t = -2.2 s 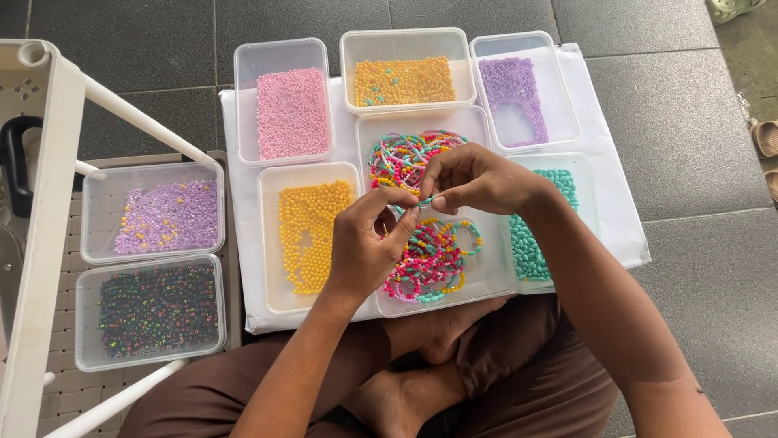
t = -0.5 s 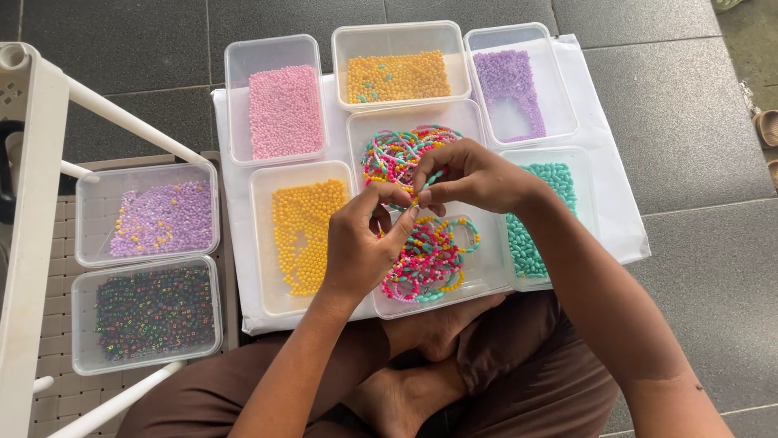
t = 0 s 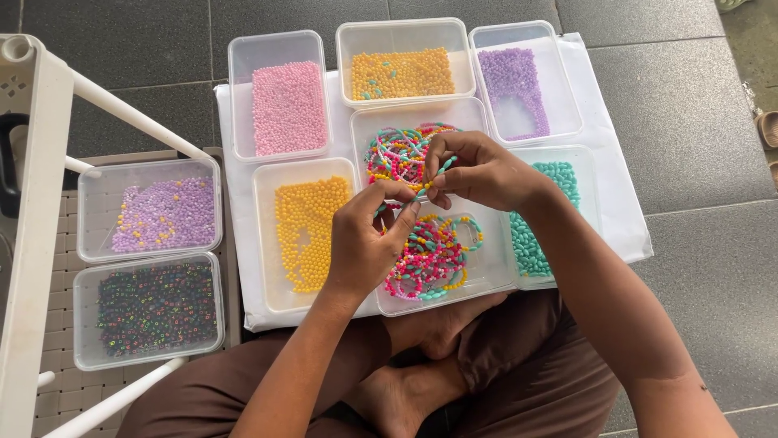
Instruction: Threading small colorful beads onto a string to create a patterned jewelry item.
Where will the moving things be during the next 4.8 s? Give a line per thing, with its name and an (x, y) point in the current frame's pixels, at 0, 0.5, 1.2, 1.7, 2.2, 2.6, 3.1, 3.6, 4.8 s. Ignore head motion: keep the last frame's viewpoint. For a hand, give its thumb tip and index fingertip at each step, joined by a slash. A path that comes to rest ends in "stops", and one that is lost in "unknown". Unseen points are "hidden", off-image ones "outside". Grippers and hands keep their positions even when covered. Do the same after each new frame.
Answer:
right hand: (442, 179)/(431, 175) (437, 186)/(428, 178) (432, 202)/(422, 190) (431, 189)/(423, 189) (438, 172)/(429, 168) (431, 190)/(425, 179) (435, 182)/(428, 179) (437, 188)/(426, 182) (431, 202)/(422, 194)

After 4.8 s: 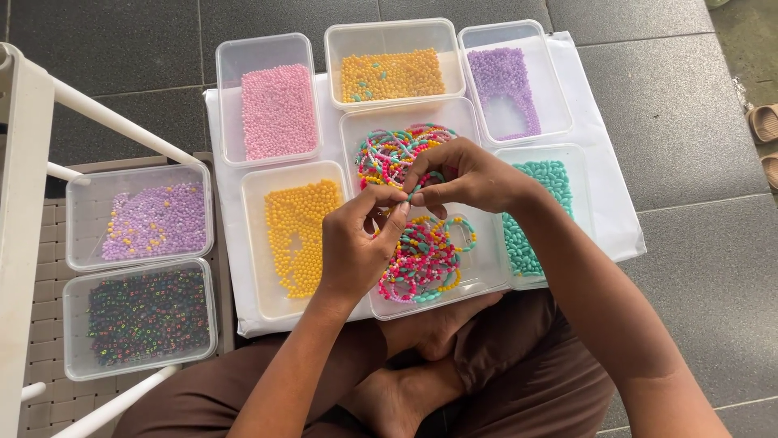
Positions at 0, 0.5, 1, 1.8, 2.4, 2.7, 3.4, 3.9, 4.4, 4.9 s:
multicolored beaded bracelet strand: (411, 197) (407, 190) (408, 195) (409, 191) (398, 191) (394, 197) (389, 202) (392, 201) (407, 196) (417, 206)
left hand: (404, 205)/(407, 199) (401, 202)/(402, 194) (401, 204)/(403, 197) (400, 202)/(404, 195) (375, 193)/(377, 195) (369, 192)/(364, 196) (354, 180)/(351, 181) (375, 186)/(371, 179) (395, 199)/(391, 198) (403, 205)/(403, 202)
right hand: (420, 201)/(411, 193) (422, 179)/(414, 176) (419, 196)/(409, 188) (419, 195)/(414, 189) (420, 185)/(418, 175) (422, 201)/(415, 193) (422, 175)/(420, 163) (424, 172)/(412, 163) (420, 180)/(412, 182) (428, 183)/(419, 186)

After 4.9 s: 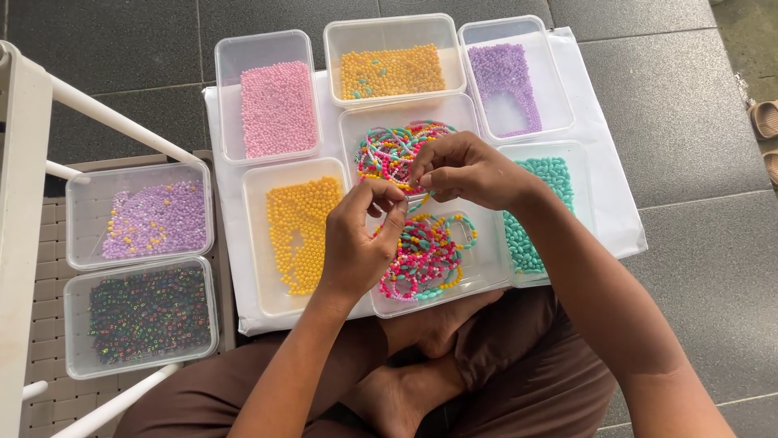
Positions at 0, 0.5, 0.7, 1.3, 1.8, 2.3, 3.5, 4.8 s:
multicolored beaded bracelet strand: (417, 203) (412, 201) (413, 201) (412, 198) (409, 198) (404, 199) stops
left hand: (403, 203)/(402, 200) (403, 201)/(402, 194) (404, 201)/(406, 195) (403, 199)/(404, 194) (397, 196)/(398, 191) (390, 193)/(393, 188) (393, 196)/(394, 192) (401, 197)/(395, 179)
right hand: (428, 180)/(418, 183) (420, 174)/(405, 182) (419, 175)/(406, 182) (417, 174)/(412, 185) (417, 170)/(416, 180) (417, 168)/(412, 177) (409, 180)/(405, 186) (415, 200)/(403, 191)

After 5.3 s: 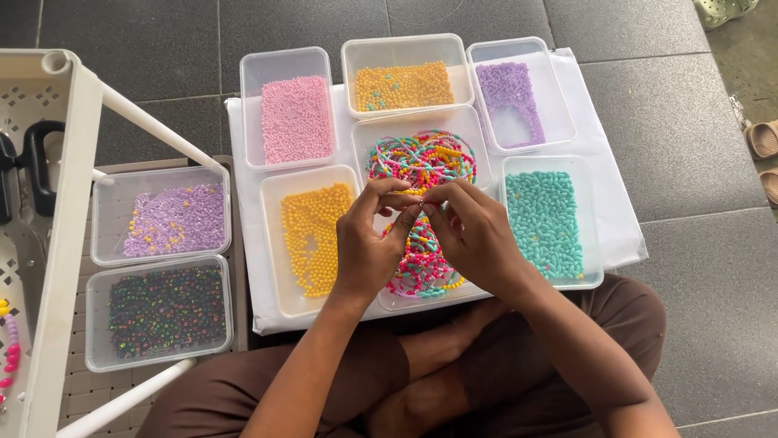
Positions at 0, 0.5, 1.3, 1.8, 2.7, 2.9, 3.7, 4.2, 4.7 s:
multicolored beaded bracelet strand: (421, 212) (426, 218) (424, 225) (422, 227) (425, 225) (423, 228) (426, 231) stops
left hand: (422, 207)/(411, 186) (427, 216)/(425, 205) (416, 219)/(423, 211) (416, 224)/(420, 220) (418, 220)/(422, 215) (419, 223)/(419, 213) (422, 229)/(425, 224) (420, 228)/(424, 223) (426, 234)/(429, 225)
right hand: (429, 206)/(420, 200) (432, 208)/(427, 206) (430, 211)/(425, 210) (426, 219)/(426, 215) (433, 212)/(422, 208) (430, 219)/(425, 220) (431, 222)/(430, 222) (432, 224)/(432, 221) (439, 227)/(431, 226)

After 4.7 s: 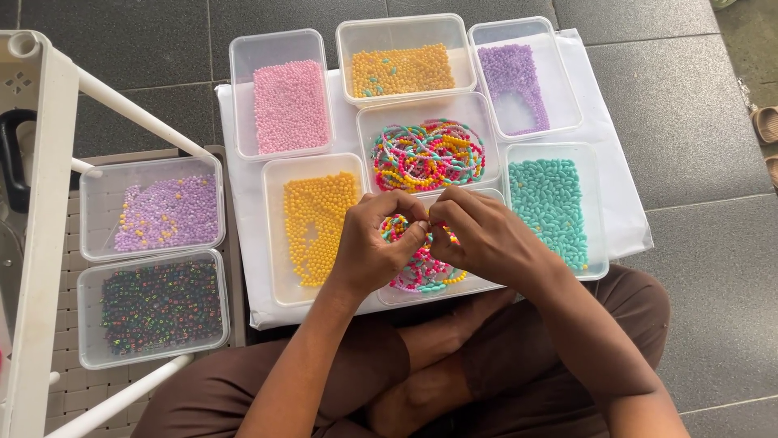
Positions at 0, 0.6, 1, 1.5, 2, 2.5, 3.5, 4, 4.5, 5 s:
multicolored beaded bracelet strand: (429, 229) (431, 229) (441, 214) (441, 213) (440, 213) (437, 213) (436, 214) (434, 215) (446, 214) (452, 217)
left hand: (425, 228)/(428, 219) (428, 226)/(428, 215) (424, 216)/(427, 210) (423, 213)/(426, 207) (420, 208)/(425, 204) stops
right hand: (438, 221)/(430, 220) (443, 216)/(433, 216) (445, 207)/(433, 204) (445, 206)/(429, 203) (445, 206)/(427, 202) (448, 200)/(432, 206) (442, 201)/(429, 209) (441, 203)/(431, 208) (448, 198)/(439, 205) (450, 201)/(436, 205)

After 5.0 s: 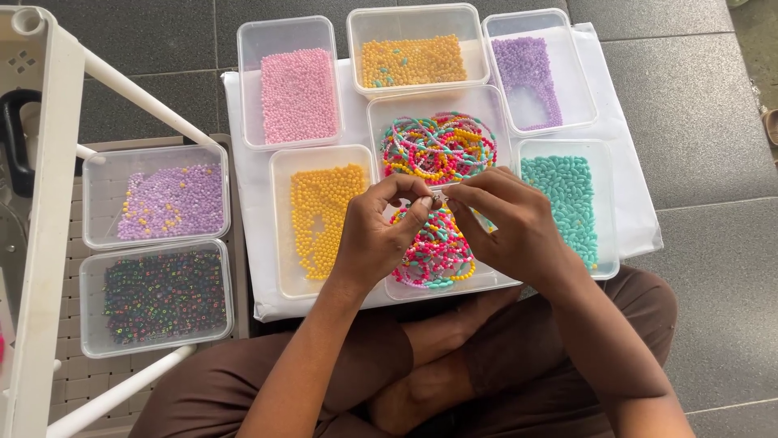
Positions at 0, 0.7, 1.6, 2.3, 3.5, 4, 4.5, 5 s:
multicolored beaded bracelet strand: (459, 211) (454, 205) (458, 205) (453, 193) (446, 195) (446, 202) stops
left hand: (427, 200)/(432, 194) (431, 208)/(435, 197) (433, 214)/(439, 198) (439, 204)/(443, 188) stops
right hand: (458, 194)/(445, 198) (457, 199)/(441, 196) (453, 205)/(441, 193) (466, 190)/(458, 176) (467, 194)/(460, 186) (465, 194)/(459, 184) (452, 209)/(444, 188) (451, 206)/(441, 192)

